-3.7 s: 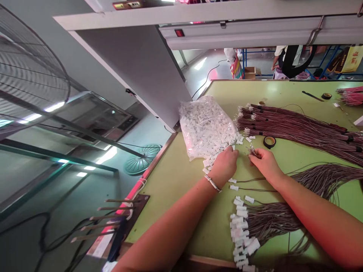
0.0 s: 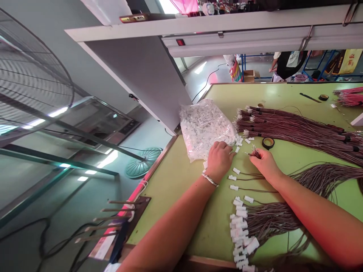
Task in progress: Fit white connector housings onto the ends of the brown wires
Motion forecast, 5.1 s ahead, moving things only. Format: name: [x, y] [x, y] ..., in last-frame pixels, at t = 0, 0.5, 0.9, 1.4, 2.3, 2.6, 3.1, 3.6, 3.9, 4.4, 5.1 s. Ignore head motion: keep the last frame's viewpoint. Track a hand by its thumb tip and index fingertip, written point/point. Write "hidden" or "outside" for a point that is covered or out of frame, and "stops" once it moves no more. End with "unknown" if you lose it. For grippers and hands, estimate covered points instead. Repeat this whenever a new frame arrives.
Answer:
white connector housing: hidden hidden [234, 157] [237, 161] [242, 163] [242, 164] [243, 166] [246, 180] [239, 173] stops
left hand: [235, 152]/[234, 151] [234, 152]/[236, 155] [233, 157]/[235, 157] [238, 156]/[238, 161] [242, 164]/[243, 164] [243, 164]/[243, 164] [242, 166]/[242, 169] [246, 183]/[248, 185] [233, 161]/[236, 162] [233, 160]/[235, 161] [235, 160]/[235, 158]
right hand: [250, 157]/[255, 160] [248, 157]/[250, 161] [250, 159]/[253, 161] [247, 163]/[251, 165] [246, 165]/[250, 166] [249, 164]/[248, 166] [247, 166]/[249, 168] [248, 159]/[250, 163] [248, 155]/[249, 156] [250, 162]/[252, 163] [248, 161]/[250, 163]

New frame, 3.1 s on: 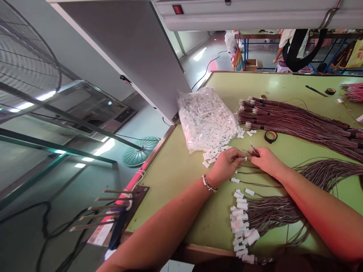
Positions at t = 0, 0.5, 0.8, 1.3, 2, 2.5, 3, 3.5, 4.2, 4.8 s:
white connector housing: [246, 159] [247, 174] [241, 167] stops
white connector housing: hidden hidden hidden hidden [234, 153] [239, 155] [240, 156] [239, 151] [240, 153] [242, 154]
left hand: [244, 159]/[244, 162] [247, 176]/[250, 178] [235, 153]/[237, 155] [235, 153]/[237, 153] [237, 153]/[237, 151] [242, 152]/[240, 157] [242, 151]/[241, 155] [238, 151]/[240, 150] [243, 155]/[238, 152] [243, 156]/[240, 155]
right hand: [249, 159]/[251, 161] [250, 153]/[252, 156] [251, 148]/[251, 149] [252, 155]/[254, 156] [250, 154]/[252, 156] [250, 152]/[256, 158] [249, 153]/[252, 156] [251, 151]/[254, 154] [250, 154]/[255, 157] [249, 151]/[252, 153]

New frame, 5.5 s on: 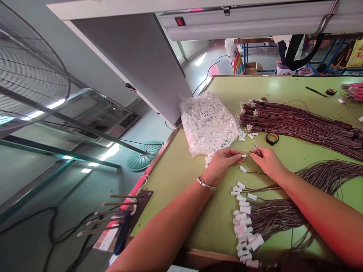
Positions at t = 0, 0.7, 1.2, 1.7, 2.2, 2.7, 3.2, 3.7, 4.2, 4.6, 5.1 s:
white connector housing: [244, 156] [246, 158] [247, 157] [249, 159] [241, 174] stops
white connector housing: hidden hidden hidden hidden hidden hidden [240, 154] [244, 157] stops
left hand: [244, 155]/[241, 156] [245, 160]/[243, 161] [246, 157]/[243, 159] [247, 160]/[245, 162] [245, 168]/[246, 172] [233, 155]/[238, 155] [241, 151]/[240, 153] [244, 157]/[243, 158] [245, 157]/[244, 158] stops

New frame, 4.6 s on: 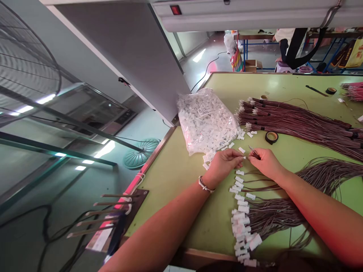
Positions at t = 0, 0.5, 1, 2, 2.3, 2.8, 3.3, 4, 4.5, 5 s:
left hand: [244, 159]/[244, 160] [245, 157]/[243, 160] [245, 161]/[245, 160] [245, 159]/[243, 158] [245, 160]/[247, 161] [245, 159]/[243, 159] [247, 158]/[245, 159] [244, 159]/[245, 153] [244, 157]/[244, 158] [245, 158]/[245, 157]

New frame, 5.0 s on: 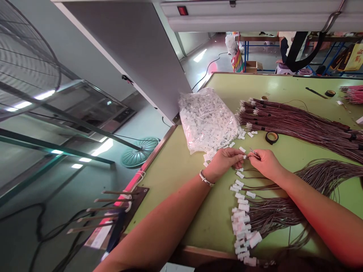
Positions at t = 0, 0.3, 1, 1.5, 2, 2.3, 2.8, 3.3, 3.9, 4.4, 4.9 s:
bunch of brown wires: [256, 156] [258, 153] [256, 155] [257, 155] [257, 155] [255, 156] [258, 152] [258, 151] [255, 158] [255, 155] [260, 150]
white connector housing: [244, 157] [243, 156] [245, 158] [243, 155] [243, 156] [245, 157] [241, 168] [237, 171] stops
white connector housing: [242, 150] [242, 150] [242, 150] [242, 150] [242, 150] [242, 150] [242, 150] [243, 150] [246, 159] [244, 162] [241, 155]
left hand: [246, 157]/[245, 157] [245, 156]/[244, 156] [248, 158]/[246, 159] [247, 156]/[245, 157] [244, 155]/[242, 157] [248, 157]/[246, 158] [242, 171]/[242, 172] [240, 152]/[248, 154] [250, 157]/[247, 161] [247, 157]/[245, 161] [241, 149]/[242, 153]
right hand: [250, 158]/[250, 163] [251, 156]/[252, 159] [251, 157]/[253, 162] [251, 156]/[253, 160] [252, 156]/[255, 161] [250, 157]/[253, 162] [250, 154]/[252, 159] [254, 157]/[252, 153] [252, 158]/[254, 162] [249, 158]/[251, 162] [253, 154]/[254, 157]

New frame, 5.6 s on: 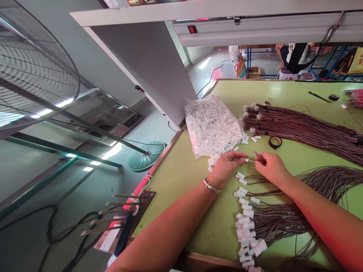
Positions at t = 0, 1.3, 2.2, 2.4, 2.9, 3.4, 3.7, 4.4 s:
white connector housing: [247, 160] [251, 163] [252, 165] [251, 167] [246, 175] stops
white connector housing: hidden hidden hidden hidden hidden hidden [236, 156] [244, 158]
left hand: [247, 161]/[245, 158] [251, 163]/[249, 163] [252, 166]/[251, 167] [252, 167]/[250, 169] [241, 152]/[239, 153] [235, 153]/[238, 152] [234, 152]/[239, 152] [245, 156]/[244, 158]
right hand: [257, 162]/[258, 165] [255, 163]/[257, 166] [256, 165]/[258, 169] [256, 164]/[258, 168] [257, 155]/[255, 153] [258, 159]/[260, 162] [256, 157]/[256, 160] [255, 158]/[259, 164]

